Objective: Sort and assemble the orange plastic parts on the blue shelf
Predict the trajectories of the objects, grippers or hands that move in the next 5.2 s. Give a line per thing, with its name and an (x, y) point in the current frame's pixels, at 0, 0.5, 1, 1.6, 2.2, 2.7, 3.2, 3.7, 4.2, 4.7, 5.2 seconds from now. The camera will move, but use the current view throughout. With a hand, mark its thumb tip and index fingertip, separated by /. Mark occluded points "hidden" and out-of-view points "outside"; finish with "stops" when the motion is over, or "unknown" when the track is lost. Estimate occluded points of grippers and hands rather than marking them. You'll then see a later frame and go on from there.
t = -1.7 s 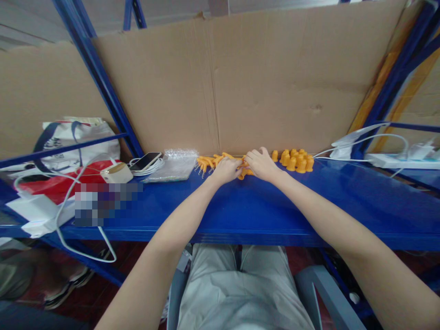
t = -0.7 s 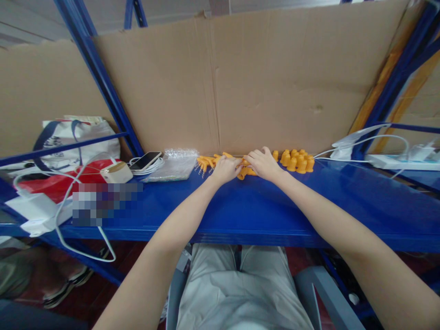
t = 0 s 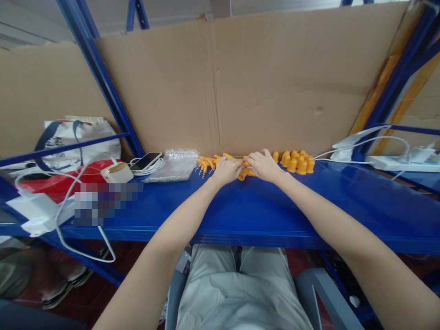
orange bell-shaped plastic cap: (246, 163) (246, 162) (245, 163) (266, 155) (273, 159) (273, 162) (275, 159) stops
left hand: (240, 166)/(241, 167) (240, 166)/(240, 168) (239, 165)/(240, 167) (228, 158)/(227, 161) (225, 158)/(228, 159) (225, 159)/(227, 159) (224, 159)/(227, 157) (224, 159)/(228, 157) (221, 160)/(228, 158) (222, 161)/(227, 156) (229, 172)/(223, 162)
right hand: (247, 166)/(245, 162) (249, 163)/(245, 161) (248, 164)/(244, 161) (266, 156)/(264, 154) (274, 159)/(273, 157) (277, 162)/(276, 157) (278, 160)/(277, 157) (283, 161)/(279, 157) (285, 162)/(279, 155) (283, 165)/(277, 156) (275, 161)/(269, 153)

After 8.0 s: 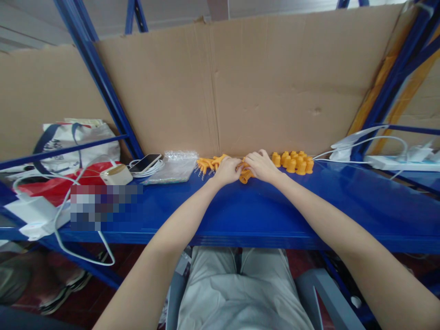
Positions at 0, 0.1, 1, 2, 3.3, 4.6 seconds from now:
orange bell-shaped plastic cap: (245, 163) (245, 163) (245, 162) (274, 156) (281, 163) hidden
orange T-handle corkscrew: (240, 163) (240, 163) (230, 160) (227, 159) (224, 152) (226, 156)
left hand: (241, 166)/(241, 169) (241, 166)/(242, 169) (245, 168)/(243, 172) (231, 163)/(230, 168) (227, 163)/(229, 155) (230, 172)/(231, 163)
right hand: (246, 166)/(244, 165) (246, 165)/(244, 165) (249, 162)/(245, 166) (270, 155)/(271, 155) (283, 162)/(282, 160) (246, 167)/(249, 166)

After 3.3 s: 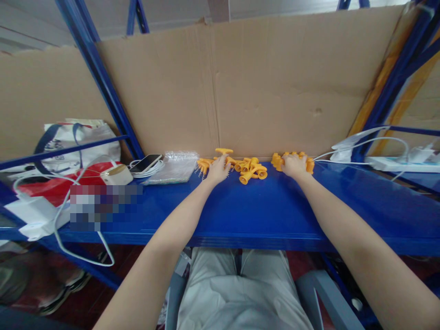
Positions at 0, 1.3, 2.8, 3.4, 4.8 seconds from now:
left hand: (228, 163)/(229, 156) (230, 172)/(232, 163) (239, 167)/(240, 169) (240, 166)/(238, 170) (244, 166)/(241, 171)
right hand: (283, 162)/(282, 160) (246, 168)/(250, 167) (251, 167)/(246, 162) (251, 165)/(245, 161) (249, 162)/(245, 164)

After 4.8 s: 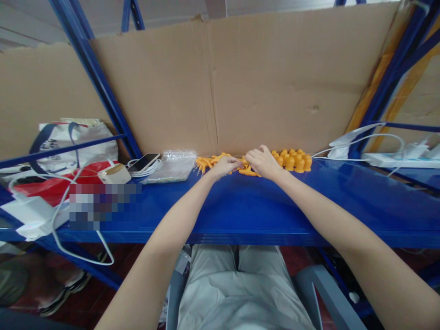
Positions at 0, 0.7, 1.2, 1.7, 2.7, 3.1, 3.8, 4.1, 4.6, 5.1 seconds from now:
orange bell-shaped plastic cap: (245, 160) (246, 161) (244, 162) (247, 160) (283, 158) (283, 160) hidden hidden hidden hidden
orange T-handle corkscrew: (237, 160) (236, 160) (236, 160) (234, 160) (223, 155) (227, 153) (225, 156) (225, 156) (225, 156) hidden
orange bell-shaped plastic cap: hidden hidden hidden hidden (261, 172) (261, 172) (261, 172) (258, 167) (263, 157) (258, 150)
orange T-handle corkscrew: hidden hidden hidden hidden hidden hidden (253, 162) (252, 162) (258, 159) (245, 149)
left hand: (243, 164)/(239, 169) (244, 165)/(242, 169) (243, 165)/(240, 170) (244, 163)/(239, 170) (228, 155)/(226, 157) (224, 158)/(228, 153) (228, 171)/(227, 158) (230, 171)/(227, 160) (230, 170)/(228, 162) (232, 166)/(233, 154)
right hand: (248, 160)/(244, 162) (246, 161)/(243, 162) (244, 166)/(243, 163) (249, 159)/(245, 158) (280, 163)/(283, 159) (285, 162)/(285, 159) (257, 165)/(262, 164) (256, 169)/(257, 167) (267, 157)/(265, 157) (263, 152)/(259, 148)

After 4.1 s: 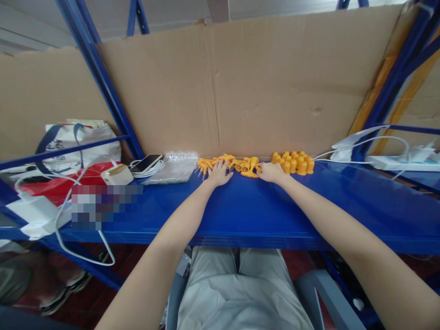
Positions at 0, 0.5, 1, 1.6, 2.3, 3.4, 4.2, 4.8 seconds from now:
orange bell-shaped plastic cap: (260, 169) (265, 158) (259, 152) (249, 162) (249, 163) (270, 154) (276, 159) (277, 157)
orange T-handle corkscrew: (254, 163) (259, 160) (247, 151) (241, 162) (241, 162) (230, 160) (228, 159) (226, 157)
left hand: (231, 173)/(228, 161) (231, 172)/(229, 163) (233, 167)/(235, 155) (236, 165)/(242, 161) (240, 166)/(242, 167) (229, 162)/(232, 160) (225, 162)/(230, 161) (227, 167)/(232, 163)
right hand: (257, 170)/(258, 169) (269, 158)/(266, 159) (265, 154)/(260, 149) (250, 164)/(247, 158) (248, 165)/(245, 162) (266, 155)/(267, 153) (275, 164)/(275, 163) (277, 162)/(276, 160)

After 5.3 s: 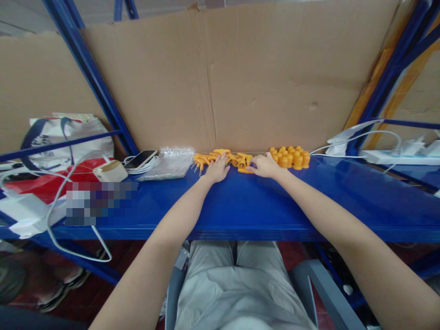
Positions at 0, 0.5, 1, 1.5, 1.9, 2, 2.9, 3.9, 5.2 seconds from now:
orange bell-shaped plastic cap: hidden (247, 163) (251, 151) (247, 154) (239, 159) stops
orange T-handle corkscrew: (245, 171) (244, 168) (242, 161) (236, 158) (232, 157) stops
left hand: (228, 166)/(230, 157) (224, 163)/(225, 155) (223, 161)/(225, 155) (233, 161)/(237, 161) (229, 162)/(234, 160) (230, 162)/(235, 161) (237, 165)/(238, 166) (240, 162)/(239, 165) (243, 160)/(240, 164)
right hand: (247, 166)/(250, 167) (248, 167)/(245, 167) (247, 159)/(241, 159) (232, 169)/(227, 172) (239, 164)/(234, 163) (241, 162)/(236, 159) (243, 164)/(240, 160) (247, 158)/(241, 159) (244, 156)/(240, 157)

